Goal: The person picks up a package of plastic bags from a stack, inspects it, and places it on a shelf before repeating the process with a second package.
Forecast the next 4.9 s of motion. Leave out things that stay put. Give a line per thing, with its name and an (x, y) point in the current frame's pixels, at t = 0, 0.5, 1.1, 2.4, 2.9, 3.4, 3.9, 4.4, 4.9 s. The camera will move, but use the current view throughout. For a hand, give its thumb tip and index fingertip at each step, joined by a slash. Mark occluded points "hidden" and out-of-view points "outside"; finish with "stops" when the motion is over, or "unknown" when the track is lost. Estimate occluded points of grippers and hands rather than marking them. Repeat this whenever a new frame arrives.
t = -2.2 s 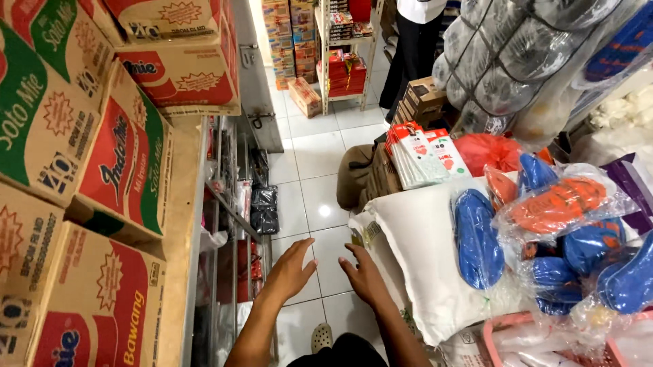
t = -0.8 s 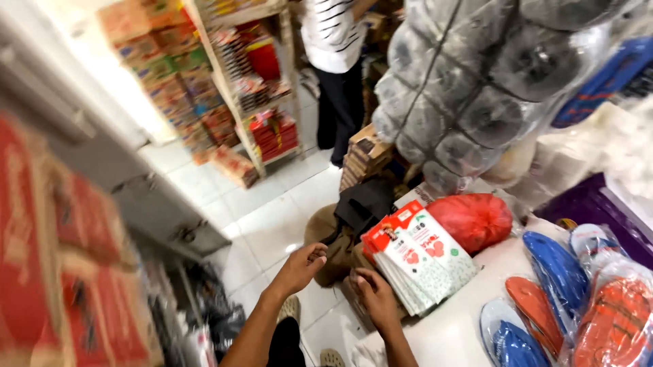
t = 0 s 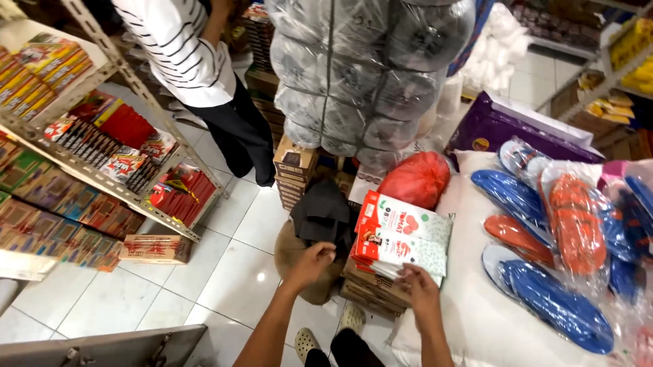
white and red Tomat plastic bag package: (406, 222) (406, 222) (403, 230) (436, 184) (342, 185) (310, 232) (361, 298) outside outside
left hand: (333, 255)/(335, 248) (362, 216)/(363, 212) (380, 217)/(376, 210) (416, 195)/(416, 186) (276, 193)/(277, 172) (289, 224)/(298, 221) (336, 277)/(352, 261) outside outside
right hand: (410, 270)/(404, 264) (431, 226)/(425, 223) (405, 222)/(422, 220) (431, 199)/(416, 192) (370, 189)/(377, 180) (331, 233)/(342, 220) (385, 313)/(398, 300) outside outside

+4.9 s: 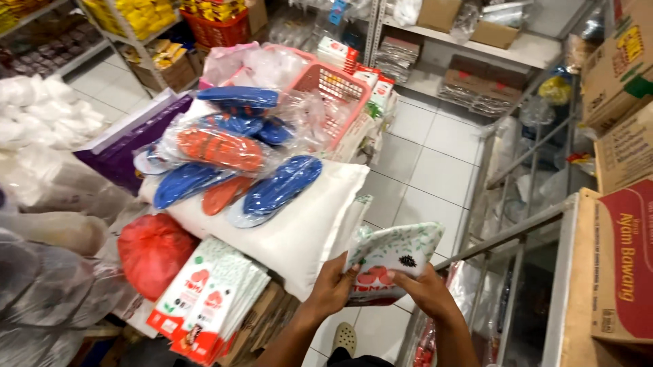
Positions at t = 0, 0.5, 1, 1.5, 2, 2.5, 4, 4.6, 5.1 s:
white and red Tomat plastic bag package: (388, 265) (436, 241) (430, 176) (413, 113) (435, 84) (471, 52) outside outside outside
left hand: (359, 263)/(367, 260) (405, 231)/(410, 226) (411, 166)/(414, 158) (396, 127)/(398, 123) (414, 92)/(421, 92) (451, 59)/(454, 58) outside outside outside
right hand: (391, 275)/(387, 265) (433, 250)/(433, 242) (433, 201)/(430, 198) (420, 129)/(416, 132) (426, 109)/(428, 108) (457, 77)/(458, 75) (487, 17)/(484, 18) outside/(475, 2) outside

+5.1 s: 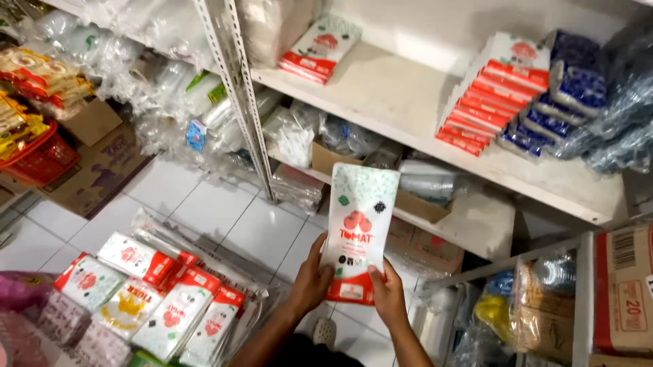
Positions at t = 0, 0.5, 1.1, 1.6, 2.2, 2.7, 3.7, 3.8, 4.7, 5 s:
white and red Tomat plastic bag package: (357, 232) (346, 208) (328, 139) (314, 74) (318, 38) (313, 35) hidden hidden hidden hidden
left hand: (331, 265)/(326, 232) (326, 245)/(319, 217) (305, 167)/(301, 142) (279, 89)/(279, 82) (308, 89)/(303, 65) (296, 88)/(291, 66) (256, 270)/(239, 263) (259, 289)/(242, 284) outside outside
right hand: (371, 265)/(366, 253) (366, 242)/(367, 220) (342, 171)/(341, 159) (327, 97)/(328, 93) (322, 57)/(342, 62) (320, 57)/(331, 50) (244, 238)/(237, 239) (249, 266)/(242, 269) outside outside

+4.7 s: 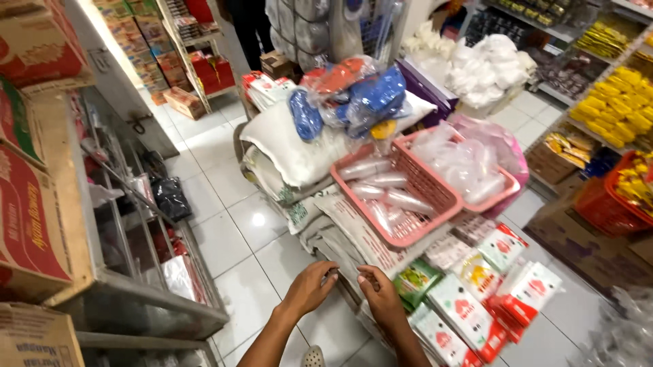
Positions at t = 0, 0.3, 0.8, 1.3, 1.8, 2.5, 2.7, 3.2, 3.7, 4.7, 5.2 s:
white and red Tomat plastic bag package: (269, 87) (269, 87) (269, 87) (269, 87) (269, 87) (269, 87) (269, 87) (269, 87) (288, 59) (305, 35) (255, 32)
left hand: (335, 276)/(336, 266) (301, 241)/(303, 236) (270, 164)/(270, 161) (213, 87)/(214, 87) (183, 50)/(187, 53) (197, 24)/(201, 26) (202, 14)/(207, 17) (230, 3)/(234, 6) (274, 26)/(277, 30) outside outside
right hand: (359, 280)/(357, 271) (331, 246)/(330, 238) (297, 153)/(296, 151) (227, 70)/(227, 72) (203, 51)/(206, 55) (230, 36)/(232, 39) (235, 31)/(237, 35) (262, 28)/(264, 30) (282, 28)/(285, 32) (287, 30)/(293, 39) (238, 6)/(242, 1)

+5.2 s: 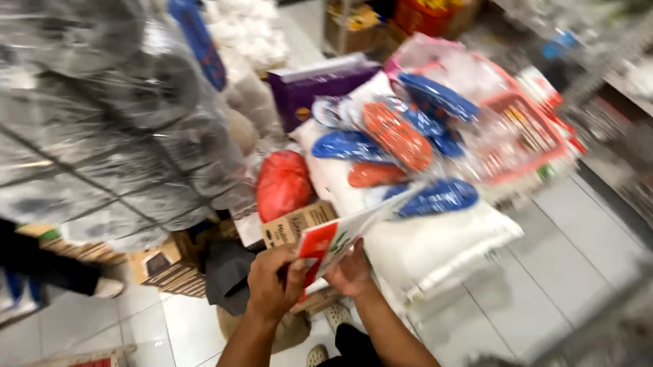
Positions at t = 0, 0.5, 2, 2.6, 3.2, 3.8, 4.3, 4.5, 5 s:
white and red Tomat plastic bag package: (352, 232) (427, 336) (601, 282) outside outside outside outside outside outside
left hand: (299, 260)/(291, 254) (378, 325)/(378, 312) (553, 250)/(567, 247) (625, 208)/(628, 210) outside outside outside outside outside
right hand: (360, 238)/(330, 234) (470, 354)/(466, 333) outside outside outside outside outside outside outside

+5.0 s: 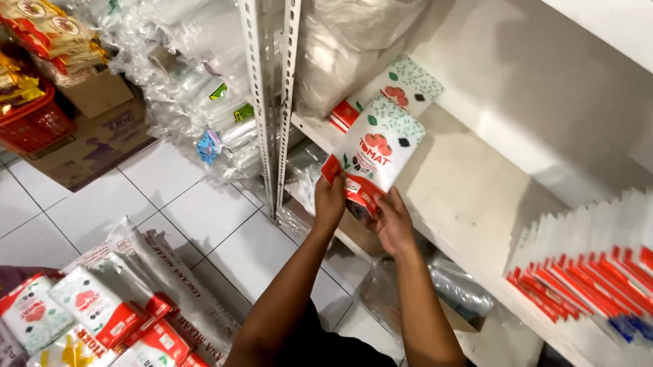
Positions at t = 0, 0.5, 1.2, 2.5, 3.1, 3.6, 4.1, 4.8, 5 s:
white and red Tomat plastic bag package: (373, 153) (389, 106) (385, 119) hidden hidden hidden hidden hidden hidden
left hand: (341, 174)/(346, 170) (341, 151)/(345, 124) (300, 177)/(301, 160) outside outside outside unknown
right hand: (379, 194)/(378, 179) (396, 138)/(397, 129) (370, 156)/(375, 147) outside outside outside unknown

